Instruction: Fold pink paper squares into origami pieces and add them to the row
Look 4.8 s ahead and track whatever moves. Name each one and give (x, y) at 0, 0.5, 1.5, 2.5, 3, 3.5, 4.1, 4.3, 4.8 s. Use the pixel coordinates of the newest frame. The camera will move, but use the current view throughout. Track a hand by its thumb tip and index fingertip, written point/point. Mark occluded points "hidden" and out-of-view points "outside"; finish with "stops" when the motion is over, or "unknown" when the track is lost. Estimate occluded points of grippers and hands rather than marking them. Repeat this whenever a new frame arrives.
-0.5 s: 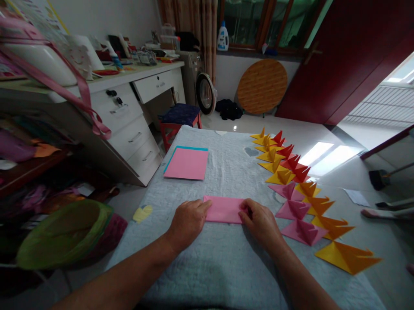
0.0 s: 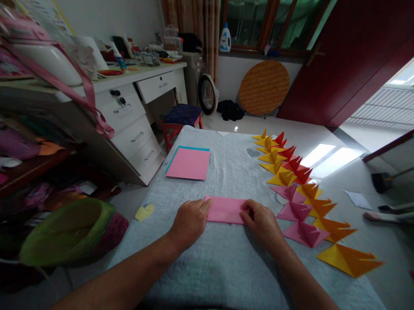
left hand: (204, 209)/(210, 206) (204, 210)/(210, 206) (208, 210)/(213, 205) (210, 224)/(219, 216) (193, 232)/(209, 221) (191, 233)/(205, 223) (189, 232)/(201, 225) (202, 223)/(209, 210) (223, 211)/(230, 200)
right hand: (245, 213)/(243, 212) (245, 211)/(243, 210) (245, 211)/(243, 209) (239, 219)/(231, 215) (230, 233)/(212, 218) (247, 239)/(233, 220) (272, 239)/(255, 223) (257, 219)/(250, 200) (247, 210)/(247, 195)

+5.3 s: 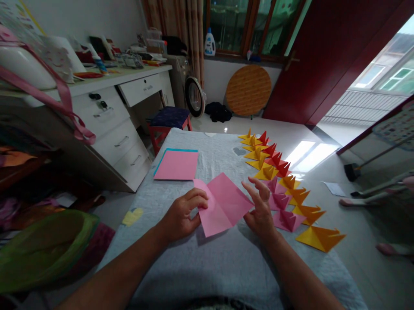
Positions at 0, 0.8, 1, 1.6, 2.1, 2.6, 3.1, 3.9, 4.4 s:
creased pink paper square: (220, 205) (210, 207) stops
left hand: (205, 210)/(208, 211) (202, 220)/(209, 215) (203, 220)/(207, 220) (198, 206)/(200, 194) (193, 204)/(198, 201) (192, 206)/(197, 203) (192, 207)/(198, 204) (191, 206)/(197, 201) (191, 205)/(197, 201)
right hand: (244, 203)/(241, 184) (227, 227)/(212, 217) (228, 221)/(218, 218) (229, 208)/(231, 196) (230, 207)/(233, 198) (230, 206)/(227, 209) (227, 209)/(224, 207) (227, 207)/(222, 210) (226, 210)/(221, 209)

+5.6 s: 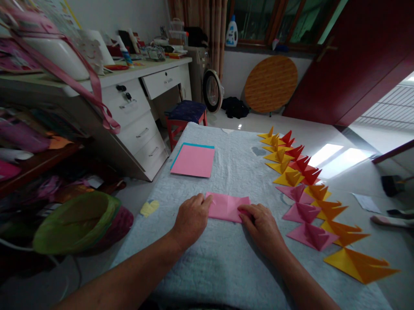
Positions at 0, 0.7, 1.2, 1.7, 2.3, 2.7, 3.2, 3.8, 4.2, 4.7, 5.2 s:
creased pink paper square: (227, 208) (228, 208) (228, 207) (228, 207) (228, 206) (227, 207) (227, 207) (227, 208) (234, 205) (241, 200) (229, 203)
left hand: (206, 204)/(211, 200) (206, 204)/(210, 201) (212, 213)/(220, 207) (225, 249)/(230, 213) (221, 251)/(227, 214) (199, 242)/(208, 217) (200, 239)/(203, 218) (212, 223)/(214, 189) (221, 205)/(217, 171) (224, 217)/(226, 196) (223, 212)/(225, 214)
right hand: (242, 214)/(237, 212) (243, 214)/(238, 212) (244, 214)/(238, 210) (246, 215)/(240, 212) (233, 227)/(226, 221) (224, 231)/(213, 213) (253, 241)/(243, 224) (245, 212)/(246, 192) (259, 200)/(256, 202) (272, 205)/(273, 206) (252, 216)/(244, 208)

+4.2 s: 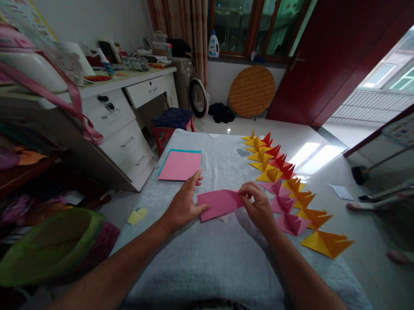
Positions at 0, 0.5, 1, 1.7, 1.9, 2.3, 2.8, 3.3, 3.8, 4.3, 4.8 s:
creased pink paper square: (220, 204) (225, 198) (216, 202) (216, 203) (215, 204) (216, 198) (216, 195) stops
left hand: (208, 205)/(203, 173) (211, 215)/(212, 195) (210, 211)/(212, 213) (208, 217)/(213, 217) (213, 222)/(214, 224) (214, 218)/(213, 220) (212, 209)/(207, 215) (208, 203)/(204, 208) (206, 200)/(202, 205) stops
right hand: (242, 196)/(239, 199) (252, 199)/(252, 199) (237, 212)/(229, 206) (235, 220)/(224, 211) (235, 220)/(224, 212) (231, 215)/(222, 214) (237, 209)/(233, 211) (239, 207)/(238, 210) stops

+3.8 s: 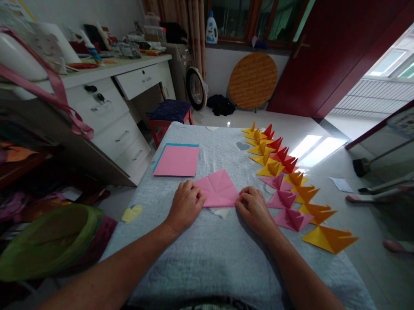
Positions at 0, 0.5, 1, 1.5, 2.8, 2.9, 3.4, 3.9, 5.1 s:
left hand: (204, 196)/(200, 201) (203, 193)/(200, 199) (204, 193)/(200, 198) (205, 195)/(207, 195) (220, 235)/(224, 205) (220, 235)/(223, 206) (222, 234)/(223, 205) (221, 234)/(223, 205) (212, 236)/(215, 206)
right hand: (238, 202)/(238, 208) (238, 202)/(239, 208) (238, 201)/(239, 208) (238, 201)/(239, 208) (238, 200)/(240, 207) (238, 201)/(240, 206) (254, 195)/(249, 194) (242, 204)/(241, 207) (223, 221)/(214, 214)

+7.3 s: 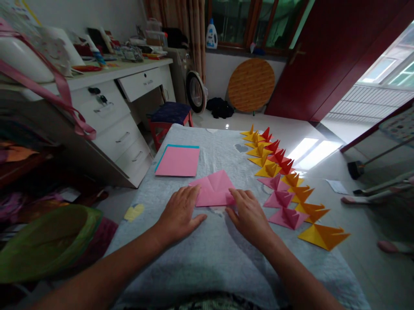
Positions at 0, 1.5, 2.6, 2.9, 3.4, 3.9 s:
left hand: (203, 215)/(201, 189) (207, 198)/(202, 204) (218, 212)/(230, 202) (235, 235)/(236, 208) stops
right hand: (230, 208)/(227, 192) (240, 204)/(238, 206) stops

